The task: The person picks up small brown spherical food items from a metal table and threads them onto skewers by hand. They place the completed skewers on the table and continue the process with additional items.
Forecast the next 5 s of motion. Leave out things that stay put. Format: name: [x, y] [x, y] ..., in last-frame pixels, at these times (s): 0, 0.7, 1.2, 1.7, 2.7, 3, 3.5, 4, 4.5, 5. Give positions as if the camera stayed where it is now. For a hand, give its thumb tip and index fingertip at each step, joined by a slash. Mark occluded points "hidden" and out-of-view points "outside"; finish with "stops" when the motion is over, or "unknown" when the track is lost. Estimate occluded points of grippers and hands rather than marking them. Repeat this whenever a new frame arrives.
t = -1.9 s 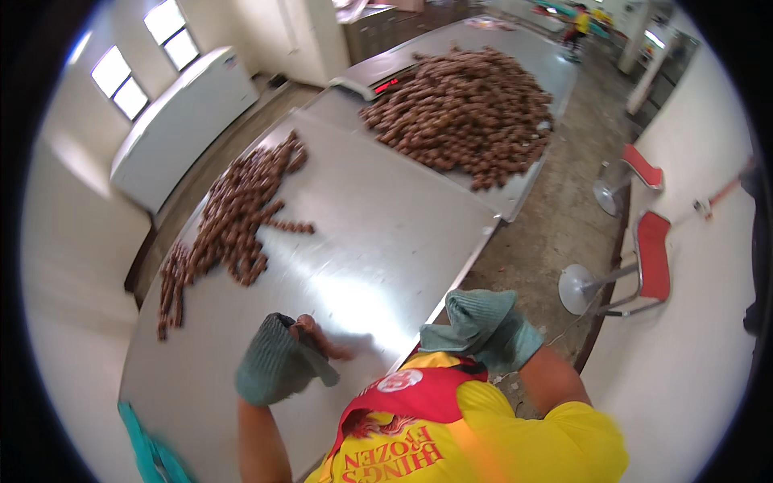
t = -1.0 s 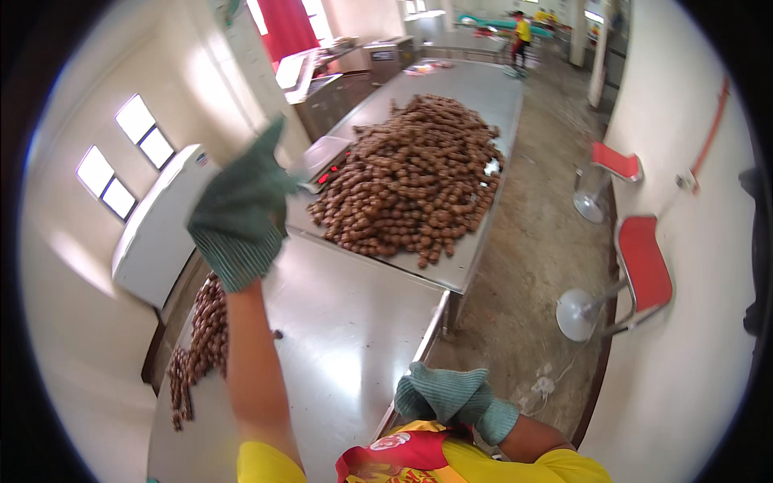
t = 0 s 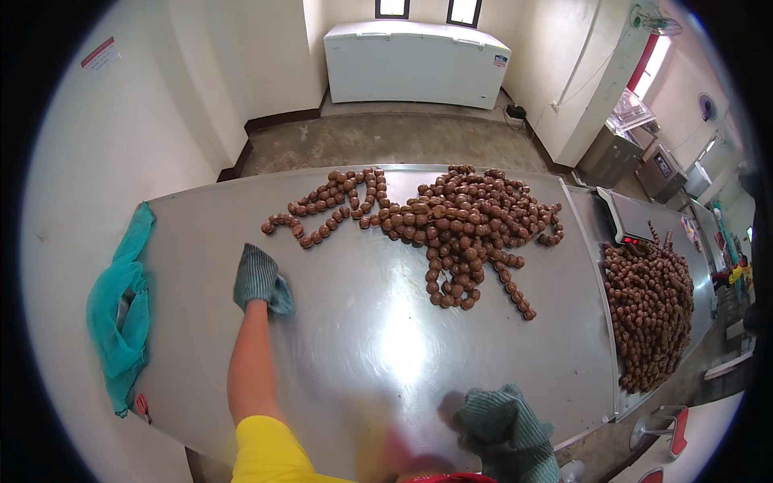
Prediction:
string of brown round sausages: [303, 239] [326, 244] [434, 346] [548, 408] [574, 429] [553, 430] [572, 416] [567, 419] [563, 422] [600, 417]
left hand: [263, 254]/[255, 248] [299, 241]/[293, 242] [400, 294]/[400, 285] [544, 384]/[549, 378] [558, 424]/[555, 425] [551, 425]/[538, 412] [565, 411]/[557, 401] [572, 408]/[562, 401] [535, 408]/[536, 396] [527, 441]/[532, 420]
right hand: [485, 421]/[472, 405] [484, 424]/[478, 399] [525, 396]/[538, 366] [548, 413]/[531, 418] [563, 452]/[569, 444] [563, 445]/[561, 437] [568, 445]/[575, 437] [590, 441]/[590, 437] [595, 448]/[593, 449] [640, 450]/[632, 453]

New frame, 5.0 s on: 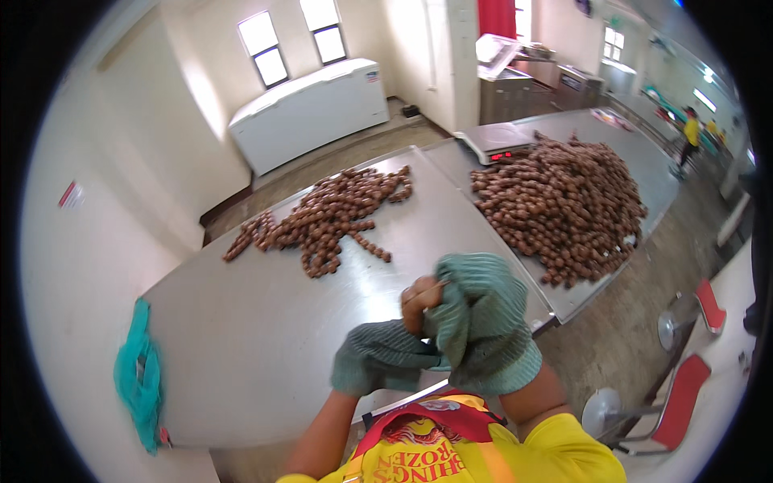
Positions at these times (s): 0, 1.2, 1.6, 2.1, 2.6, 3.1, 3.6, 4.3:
string of brown round sausages: [418, 299] [458, 300] [604, 151] hidden hidden hidden hidden hidden
left hand: [403, 358]/[397, 336] [464, 322]/[462, 312] [533, 92]/[541, 85] [407, 192]/[418, 181] [246, 318]/[257, 312] [237, 261]/[234, 264] [249, 262]/[249, 260] [233, 206]/[240, 222]
right hand: [428, 305]/[423, 312] [513, 430]/[519, 424] [503, 421]/[512, 415] [493, 379]/[486, 382] [374, 349]/[378, 339] [312, 324]/[319, 320] [308, 325]/[316, 326] [327, 272]/[331, 286]

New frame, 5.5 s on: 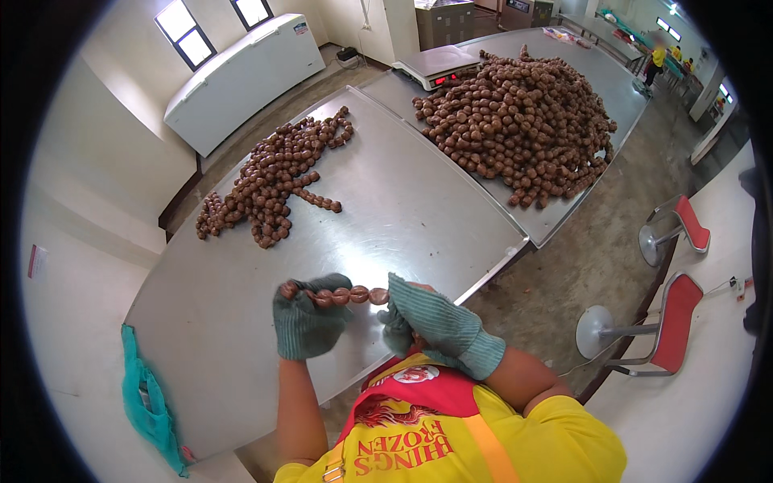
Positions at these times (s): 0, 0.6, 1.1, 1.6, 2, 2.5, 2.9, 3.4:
string of brown round sausages: [353, 295] [415, 276] [421, 266] [421, 259] [421, 254] [422, 247] [440, 314] [433, 327]
left hand: [318, 297]/[313, 291] [420, 307]/[413, 267] [436, 298]/[433, 257] [404, 274]/[403, 241] [390, 268]/[388, 248] [419, 284]/[415, 245] [394, 299]/[386, 273] [362, 327]/[376, 308]
right hand: [381, 289]/[387, 311] [418, 276]/[415, 279] [431, 243]/[418, 259] [415, 247]/[403, 256] [406, 255]/[389, 252] [436, 253]/[418, 251] [395, 271]/[395, 288] [382, 292]/[387, 307]

